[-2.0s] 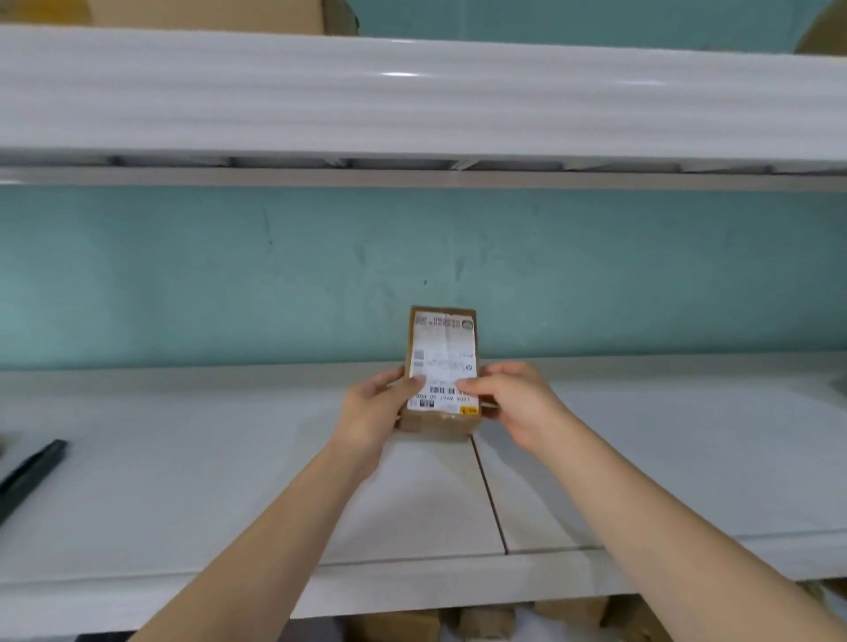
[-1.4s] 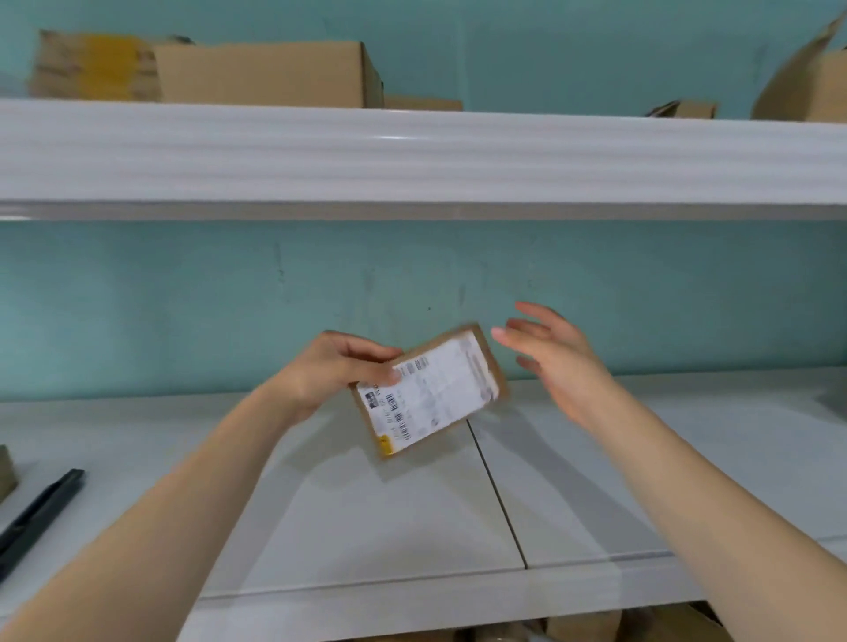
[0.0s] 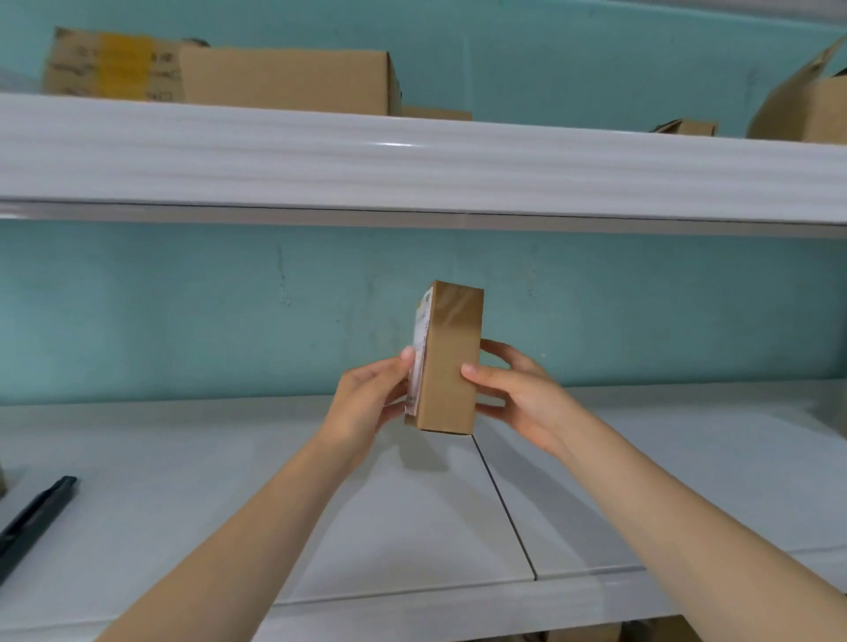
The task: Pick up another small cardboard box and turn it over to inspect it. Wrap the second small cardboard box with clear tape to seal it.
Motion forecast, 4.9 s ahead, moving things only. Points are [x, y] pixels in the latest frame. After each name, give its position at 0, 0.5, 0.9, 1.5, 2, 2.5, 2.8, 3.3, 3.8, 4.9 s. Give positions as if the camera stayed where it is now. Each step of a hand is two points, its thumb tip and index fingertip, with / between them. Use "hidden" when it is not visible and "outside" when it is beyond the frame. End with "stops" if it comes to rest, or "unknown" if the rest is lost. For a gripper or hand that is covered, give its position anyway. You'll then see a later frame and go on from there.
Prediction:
small cardboard box with shipping label: [446, 357] [436, 365] [446, 384] [443, 382] [423, 387] [434, 461] [436, 469] stops
left hand: [417, 356]/[431, 361] [407, 384]/[424, 367] [414, 384]/[421, 374] [409, 387]/[422, 384] [415, 363]/[429, 376] [401, 421]/[397, 424] [389, 407]/[386, 426] [59, 374]/[99, 374] unknown
right hand: [454, 371]/[459, 345] [471, 370]/[465, 349] [455, 382]/[467, 359] [470, 373]/[465, 369] [440, 403]/[438, 366] [471, 470]/[447, 421] [463, 460]/[451, 405] [190, 377]/[193, 360] outside outside

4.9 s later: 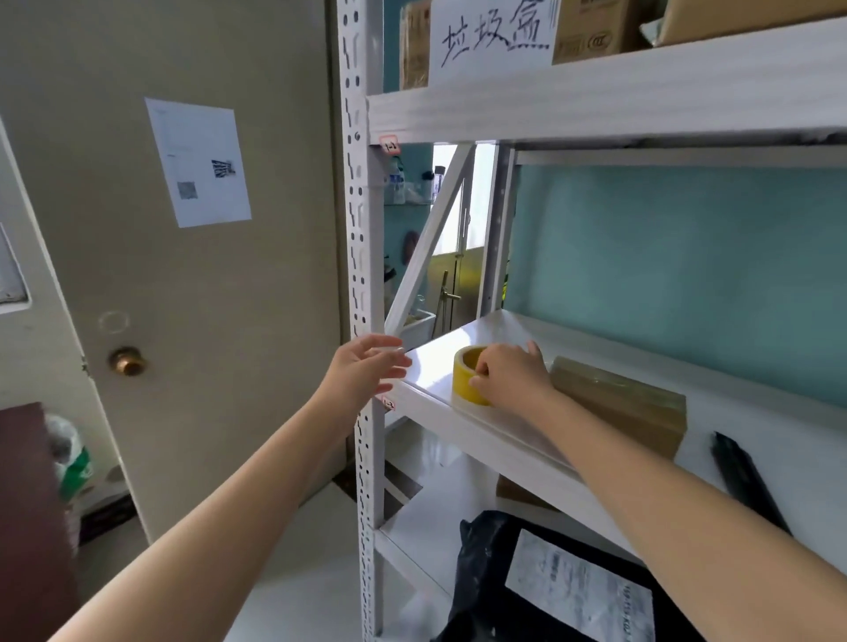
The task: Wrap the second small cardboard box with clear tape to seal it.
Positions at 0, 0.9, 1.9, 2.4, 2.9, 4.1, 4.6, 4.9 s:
yellowish roll of clear tape: [474, 375] outside outside outside outside outside outside outside
left hand: [403, 353]/[405, 345] [837, 381]/outside outside outside unknown
right hand: [478, 369]/[484, 382] outside unknown

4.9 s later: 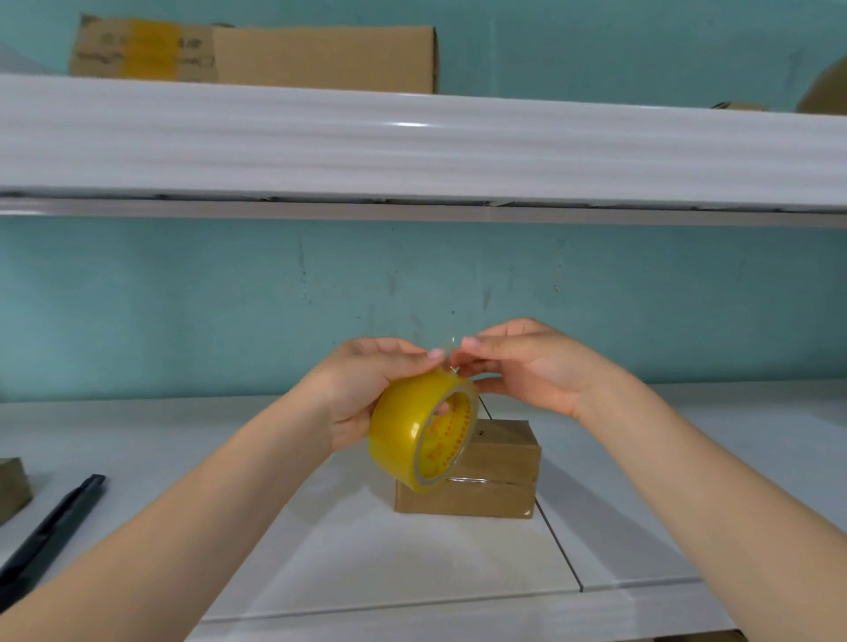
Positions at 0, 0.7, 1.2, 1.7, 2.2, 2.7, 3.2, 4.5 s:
yellowish roll of clear tape: [423, 429] [423, 411] [416, 425] [418, 453] [430, 474] [454, 440] [406, 434] [310, 461]
left hand: [444, 359]/[444, 367] [429, 335]/[425, 335] [425, 339]/[428, 356] [424, 353]/[429, 362] [428, 385]/[435, 386] [470, 390]/[477, 423] [442, 361]/[426, 423] [374, 428]/[340, 418]
right hand: [458, 350]/[447, 368] [444, 335]/[447, 342] [422, 322]/[423, 336] [426, 355]/[414, 351] [433, 374]/[429, 310] [444, 335]/[445, 339] [518, 292]/[515, 294] [570, 459]/[564, 468]

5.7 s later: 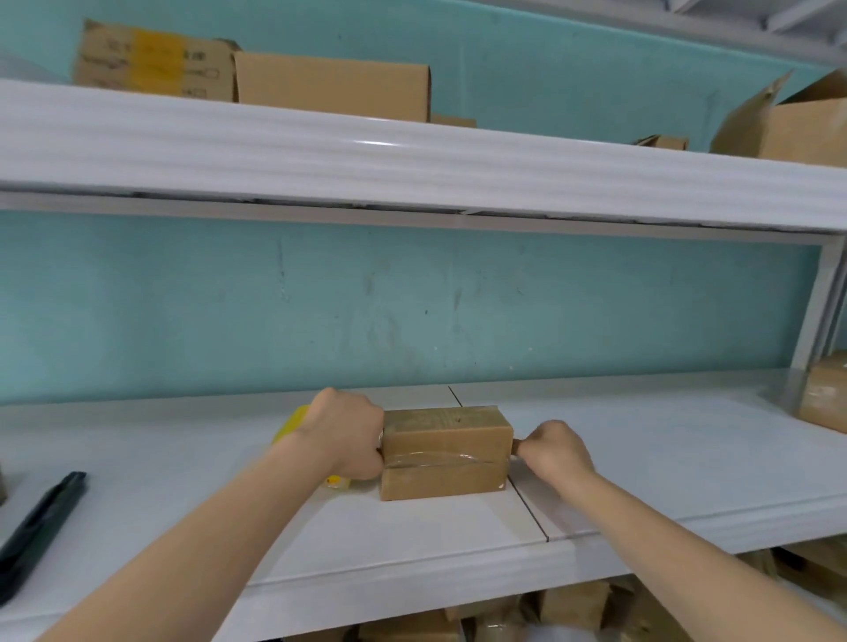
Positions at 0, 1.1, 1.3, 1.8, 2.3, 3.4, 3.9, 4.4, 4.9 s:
small cardboard box with shipping label: [446, 453] [452, 471] [449, 467] [474, 431] [460, 442] [475, 448] [452, 439] [452, 459] [443, 455]
yellowish roll of clear tape: [311, 443] [308, 444] [342, 460] [314, 431] [359, 465] [390, 448] [333, 452] [338, 467] [336, 471]
left hand: [374, 442]/[363, 438] [383, 444]/[365, 436] [376, 438]/[338, 445] [368, 390]/[305, 395] [413, 412]/[347, 420] [388, 408]/[391, 444] [398, 404]/[338, 415] [406, 426]/[345, 422] [406, 422]/[349, 436]
right hand: [516, 451]/[525, 452] [384, 482]/[382, 390] [392, 486]/[391, 382] [444, 434]/[455, 374] [465, 450]/[461, 393] [421, 442]/[412, 362] [460, 429]/[468, 364] [472, 471]/[468, 398] [393, 491]/[394, 419]

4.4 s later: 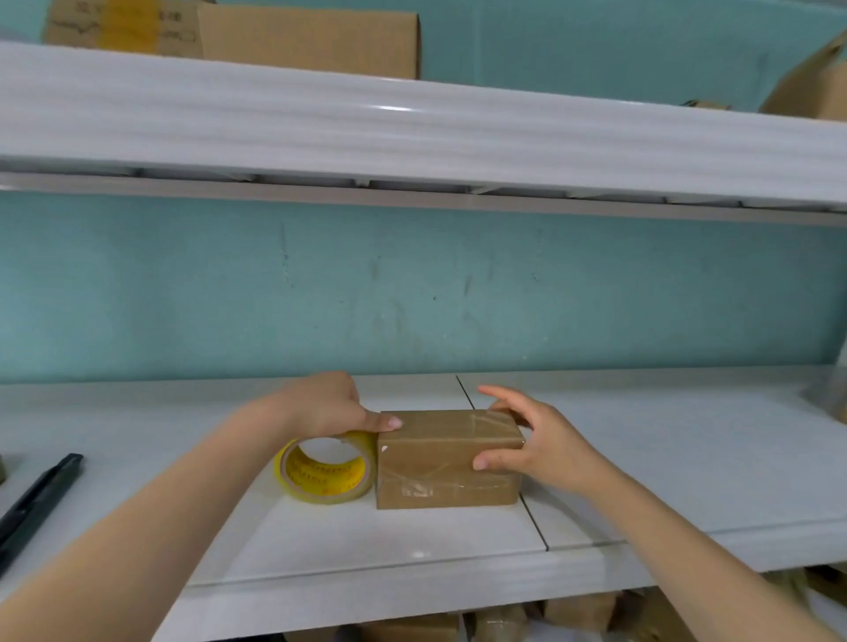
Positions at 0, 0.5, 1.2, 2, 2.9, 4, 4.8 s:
small cardboard box with shipping label: [449, 458] [434, 451] [420, 433] [444, 455] [423, 451] [388, 462] [352, 483]
yellowish roll of clear tape: [326, 463] [322, 467] [284, 440] [365, 456] [286, 462] [296, 474] [271, 476]
left hand: [401, 422]/[335, 415] [401, 417]/[338, 431] [344, 388]/[287, 411] [415, 391]/[369, 414] [356, 405]/[292, 419] [343, 391]/[294, 424] [2, 511]/outside
right hand: [467, 474]/[468, 394] [383, 490]/[390, 412] [438, 454]/[448, 383] [416, 458]/[415, 347] [472, 451]/[466, 382] [337, 483]/[352, 400] [200, 489]/[194, 396]

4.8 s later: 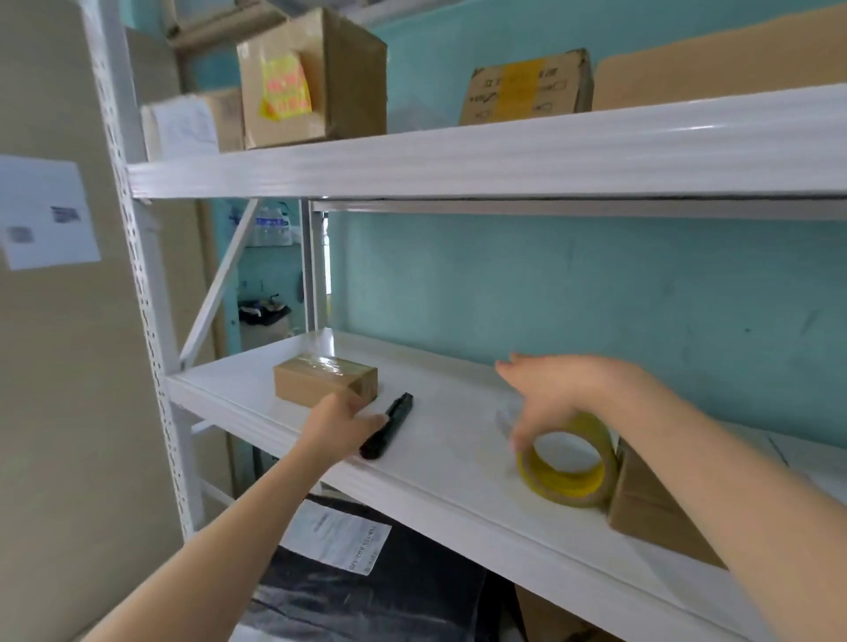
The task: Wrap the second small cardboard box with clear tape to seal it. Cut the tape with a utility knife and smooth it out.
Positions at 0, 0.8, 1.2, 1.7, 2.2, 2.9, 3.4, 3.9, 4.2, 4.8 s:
yellowish roll of clear tape: [568, 458] [568, 458] [568, 458] [569, 459] [534, 453] [497, 459] [500, 463] [460, 439] stops
black utility knife: [388, 425] [417, 357] [622, 351] [724, 438] [668, 467] [660, 468] [635, 471] [619, 462] [607, 463] [701, 408]
left hand: [386, 416]/[364, 423] [415, 383]/[400, 385] [621, 396]/[595, 376] [597, 466]/[616, 423] [527, 414]/[586, 412] [470, 425]/[548, 415] [483, 444]/[504, 437] [535, 457]/[509, 442] [494, 483]/[493, 469] [482, 416]/[487, 422]
right hand: [508, 449]/[502, 375] [456, 336]/[456, 364] [641, 329]/[633, 336] [672, 396]/[685, 420] [633, 422]/[648, 433] [618, 414]/[636, 435] [596, 424]/[611, 447] [589, 422]/[596, 440] [573, 426]/[580, 443] [647, 367]/[662, 375]

